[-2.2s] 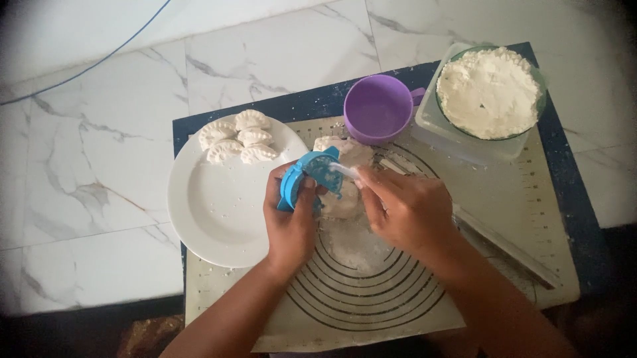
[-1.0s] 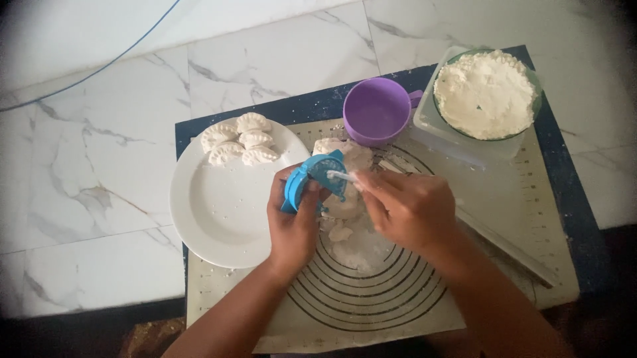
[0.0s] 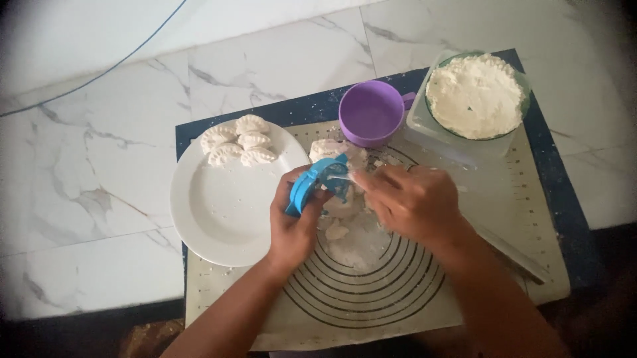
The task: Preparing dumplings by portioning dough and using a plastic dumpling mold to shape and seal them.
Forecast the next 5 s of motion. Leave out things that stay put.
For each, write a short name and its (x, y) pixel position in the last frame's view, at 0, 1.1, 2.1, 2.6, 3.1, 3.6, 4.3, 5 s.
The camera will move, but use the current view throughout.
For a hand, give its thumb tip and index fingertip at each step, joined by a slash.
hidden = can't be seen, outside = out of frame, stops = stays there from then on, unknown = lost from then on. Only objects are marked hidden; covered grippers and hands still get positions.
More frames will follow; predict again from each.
blue plastic dumpling mold: (318, 182) (316, 178) (317, 185) (333, 196) (332, 195) (333, 198) (319, 184) (324, 187)
white plastic knife: (348, 178) (339, 199) (384, 194) (388, 194) (381, 197) (379, 197) (360, 184) (374, 182)
left hand: (317, 198)/(313, 177) (310, 193)/(310, 166) (303, 186)/(308, 163) (313, 193)/(325, 178) (307, 192)/(326, 184) (335, 195)/(334, 199) (319, 180)/(316, 174) (321, 183)/(317, 178)
right hand: (374, 181)/(355, 171) (360, 204)/(341, 195) (367, 200)/(370, 179) (361, 206)/(357, 182) (351, 202)/(356, 176) (352, 210)/(363, 181) (366, 191)/(362, 182) (373, 194)/(372, 172)

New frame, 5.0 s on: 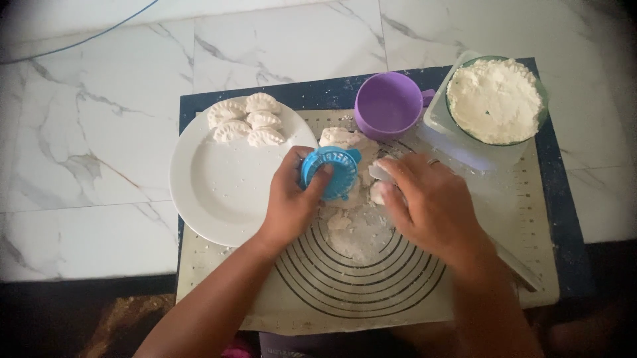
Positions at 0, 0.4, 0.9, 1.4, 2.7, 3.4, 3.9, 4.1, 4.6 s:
white plastic knife: (381, 173) (361, 168) (361, 171) (357, 174) (357, 169) (446, 228) (444, 224) (459, 222) (460, 214)
left hand: (327, 169)/(323, 164) (334, 180)/(331, 171) (330, 183)/(327, 168) (335, 187)/(333, 171) (326, 188)/(322, 170) (330, 189)/(321, 175) (332, 182)/(319, 167) (328, 180)/(318, 171) (325, 176)/(315, 175)
right hand: (380, 185)/(380, 163) (371, 175)/(369, 165) (372, 173)/(370, 169) (361, 176)/(361, 172) (370, 172)/(367, 175) (368, 182)/(362, 176) (357, 193)/(355, 189) (371, 190)/(369, 188) (372, 175)/(369, 174)

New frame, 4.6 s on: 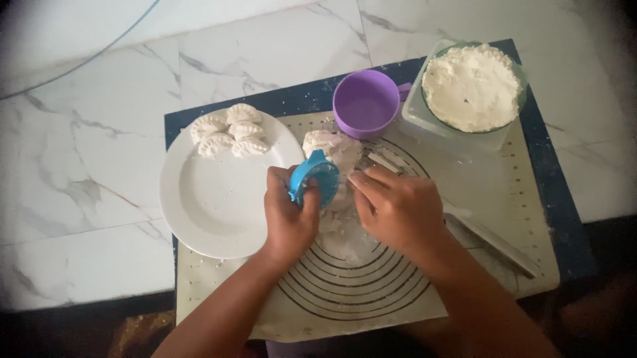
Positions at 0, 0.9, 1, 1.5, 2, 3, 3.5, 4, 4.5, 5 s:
blue plastic dumpling mold: (315, 180) (324, 182) (325, 182) (326, 183) (326, 182) (330, 183) stops
white plastic knife: (448, 208) (445, 212) (449, 213) (441, 215) (437, 215) (342, 168) (347, 167) (345, 164) (343, 169) (341, 173)
left hand: (311, 181)/(301, 181) (318, 187)/(310, 186) (318, 187)/(309, 185) (322, 190)/(311, 186) (324, 192)/(312, 184) (330, 194)/(317, 185) (331, 196)/(319, 184) (328, 191)/(322, 182) (329, 188)/(321, 182) (329, 190)/(320, 177)

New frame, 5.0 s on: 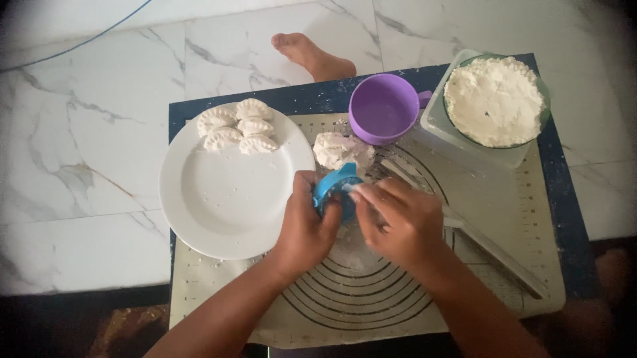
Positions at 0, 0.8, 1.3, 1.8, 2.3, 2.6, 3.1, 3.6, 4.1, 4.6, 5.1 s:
blue plastic dumpling mold: (337, 191) (341, 195) (343, 190) (328, 174) (310, 283) (299, 286) stops
white plastic knife: (356, 188) (360, 184) (360, 189) (431, 191) (541, 234) stops
small lump of white dough: hidden hidden hidden (345, 198) (345, 198) (345, 198) (350, 202) (382, 194) (380, 213) (365, 224) (361, 222)
left hand: (334, 199)/(326, 185) (338, 201)/(334, 178) (343, 204)/(336, 176) (332, 197)/(329, 167) (297, 270)/(307, 247) (291, 277)/(293, 262) (303, 164)/(307, 152) (281, 152)/(282, 150) (284, 152)/(282, 149) (285, 150)/(280, 150) (289, 149)/(288, 144)
right hand: (358, 191)/(357, 189) (363, 183)/(363, 181) (360, 191)/(363, 189) (416, 211)/(413, 200) (385, 245)/(387, 203) (339, 234)/(346, 186) (349, 217)/(345, 183) (386, 213)/(383, 166) (366, 240)/(376, 188) (352, 249)/(356, 195) (343, 230)/(347, 197)

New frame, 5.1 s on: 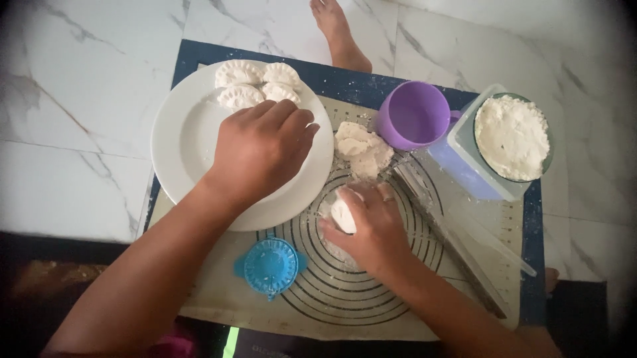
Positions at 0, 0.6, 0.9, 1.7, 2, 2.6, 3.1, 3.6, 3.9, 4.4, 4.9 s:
small lump of white dough: (346, 213) (356, 224) (354, 220) (346, 212) (344, 212) (365, 206) (357, 230) (353, 227) (352, 228) (352, 237) (354, 231)
left hand: (306, 121)/(307, 116) (308, 125)/(307, 119) (309, 126)/(307, 122) (306, 125)/(306, 124) (306, 128)/(308, 126) (303, 127)/(300, 131) (303, 126)/(300, 132) (306, 135)/(306, 133) (306, 136)/(306, 131) (306, 135)/(304, 133) (307, 132)/(300, 136)
right hand: (322, 218)/(338, 185) (339, 233)/(338, 208) (331, 245)/(345, 197) (332, 203)/(338, 208) (332, 203)/(341, 210) (372, 205)/(364, 184) (335, 239)/(337, 214) (337, 235)/(331, 203) (339, 241)/(328, 203) (332, 247)/(335, 212) (331, 250)/(366, 191)

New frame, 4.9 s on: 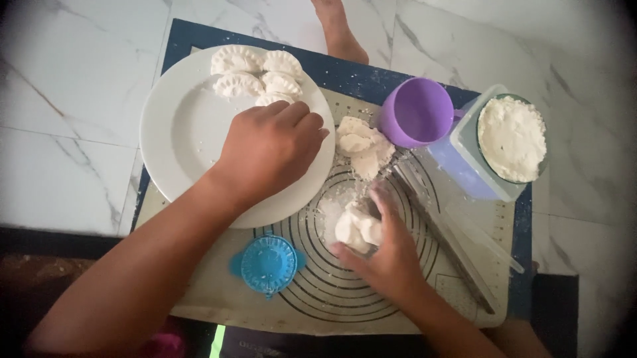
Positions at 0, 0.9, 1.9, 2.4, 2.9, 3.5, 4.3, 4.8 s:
small lump of white dough: (358, 228) (329, 234) (374, 216) (363, 252) (344, 258) (403, 205) (364, 229) (395, 201)
left hand: (317, 126)/(309, 130) (315, 132)/(312, 130) (315, 132)/(313, 129) (313, 132)/(312, 131) (311, 137)/(309, 135) (310, 135)/(309, 130) (313, 138)/(314, 134) (314, 139)/(314, 134)
right hand: (334, 247)/(371, 188) (312, 228)/(316, 217) (368, 214)/(366, 192) (338, 259)/(343, 236) (324, 239)/(342, 249) (396, 205)/(400, 184) (352, 213)/(359, 218) (396, 185)/(384, 187)

